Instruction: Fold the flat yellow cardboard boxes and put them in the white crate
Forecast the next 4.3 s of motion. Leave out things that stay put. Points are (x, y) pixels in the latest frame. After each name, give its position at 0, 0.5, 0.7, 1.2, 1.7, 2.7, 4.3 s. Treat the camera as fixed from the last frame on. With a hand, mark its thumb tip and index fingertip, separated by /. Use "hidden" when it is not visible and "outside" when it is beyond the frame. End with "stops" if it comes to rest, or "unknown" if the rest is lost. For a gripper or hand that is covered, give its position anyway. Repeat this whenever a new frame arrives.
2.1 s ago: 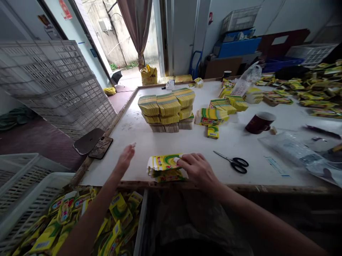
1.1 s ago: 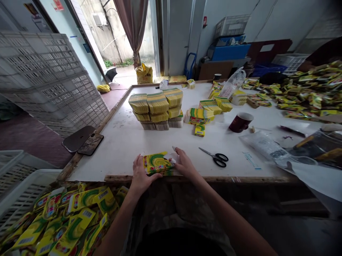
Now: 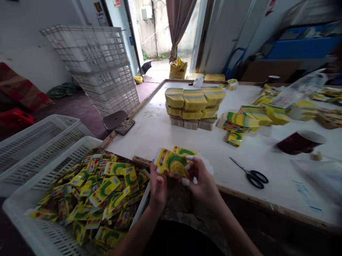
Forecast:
yellow cardboard box: (174, 165) (168, 178) (169, 178) (176, 190) (175, 198) (144, 184) hidden
right hand: (183, 178)/(185, 160) (175, 189)/(174, 178) (189, 185)/(183, 185) (181, 195)/(186, 172) (175, 201)/(171, 179) (175, 199)/(176, 176) (202, 167)/(197, 159)

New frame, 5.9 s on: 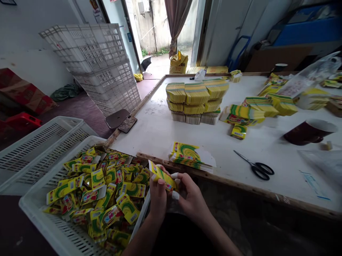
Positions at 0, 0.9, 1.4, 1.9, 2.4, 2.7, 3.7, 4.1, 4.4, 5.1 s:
yellow cardboard box: (163, 177) (174, 185) (180, 186) (174, 186) (174, 185) (135, 168) hidden hidden hidden hidden
yellow cardboard box: hidden hidden hidden hidden hidden (187, 151) (162, 177) (171, 188) (178, 184) (177, 185)
right hand: (173, 193)/(171, 180) (178, 190)/(180, 170) (179, 183)/(171, 173) (180, 193)/(172, 174) (175, 197)/(173, 184) (184, 175)/(188, 156) (167, 194)/(170, 177) (186, 186)/(177, 187) (182, 186)/(190, 163) (181, 190)/(174, 173)

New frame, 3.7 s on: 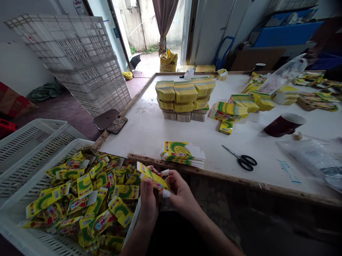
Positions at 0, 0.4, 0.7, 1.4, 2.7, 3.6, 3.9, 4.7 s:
yellow cardboard box: (153, 177) (163, 187) (169, 182) (169, 184) (97, 168) stops
yellow cardboard box: (181, 149) (181, 149) (181, 149) (181, 149) (176, 150) (163, 185) (169, 182) (165, 184)
right hand: (159, 193)/(162, 176) (177, 183)/(169, 185) (173, 184)/(181, 160) (173, 188)/(165, 172) (184, 164)/(185, 149) (177, 183)/(168, 185) (173, 184)/(183, 159) (170, 191)/(165, 172)

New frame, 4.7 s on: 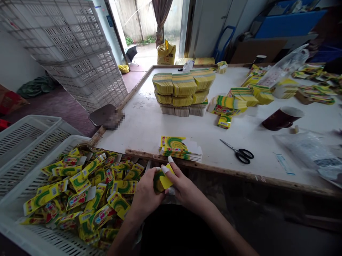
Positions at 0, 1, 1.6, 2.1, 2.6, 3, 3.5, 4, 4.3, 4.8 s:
yellow cardboard box: (163, 180) (95, 174) stops
yellow cardboard box: (177, 144) (175, 144) (159, 165) (158, 171) (160, 167) (161, 166) (158, 173) (163, 184) (169, 180) (163, 182)
left hand: (166, 188)/(161, 170) (145, 169)/(148, 164) (143, 179)/(155, 163) (157, 177)/(156, 165) (152, 174)/(155, 168) (154, 175)/(156, 167) (150, 172)/(151, 167) (164, 202)/(161, 171) (172, 193)/(160, 170) (169, 191)/(167, 173)
right hand: (168, 186)/(163, 167) (189, 154)/(183, 142) (173, 175)/(173, 154) (161, 184)/(163, 170) (166, 176)/(165, 173) (168, 178)/(170, 176) (163, 183)/(166, 182) (169, 188)/(159, 186) (172, 176)/(170, 162) (165, 193)/(160, 169)

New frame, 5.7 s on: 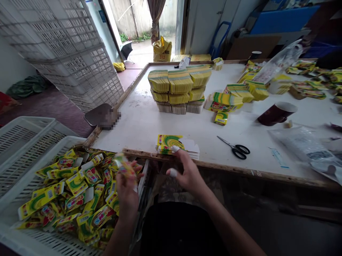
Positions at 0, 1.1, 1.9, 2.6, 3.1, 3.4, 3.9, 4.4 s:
yellow cardboard box: (123, 166) (98, 168) (98, 168) (98, 168) (98, 168) (98, 168) hidden hidden
yellow cardboard box: (173, 142) (152, 170) (162, 178) (162, 179) (162, 178) (118, 170) (99, 175) (99, 175)
yellow cardboard box: hidden (172, 143) (172, 143) (172, 143) (172, 143) (172, 143) (168, 146) (149, 173)
left hand: (132, 174)/(132, 165) (150, 173)/(149, 167) (167, 193)/(160, 169) (163, 187)/(157, 165) (163, 189)/(160, 169) (125, 174)/(129, 164) (145, 174)/(149, 164) unknown
right hand: (169, 168)/(174, 148) (158, 184)/(160, 170) (165, 181)/(167, 163) (167, 183)/(158, 167) (164, 189)/(161, 178) (171, 162)/(175, 145) (178, 158)/(179, 142) (154, 191)/(158, 172)

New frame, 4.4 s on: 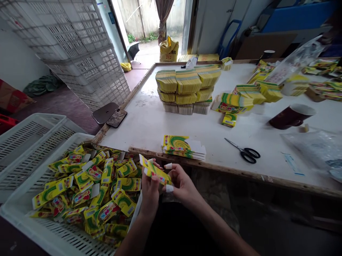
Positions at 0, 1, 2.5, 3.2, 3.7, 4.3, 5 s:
yellow cardboard box: (156, 172) (172, 175) (167, 179) (87, 174) stops
yellow cardboard box: (180, 143) (180, 143) (180, 143) (177, 145) (152, 173) (166, 178) (169, 178)
right hand: (160, 190)/(164, 171) (176, 171)/(182, 152) (170, 190)/(166, 179) (188, 155)/(188, 140) (159, 192)/(161, 170) (173, 183)/(166, 182) (171, 185)/(166, 164)

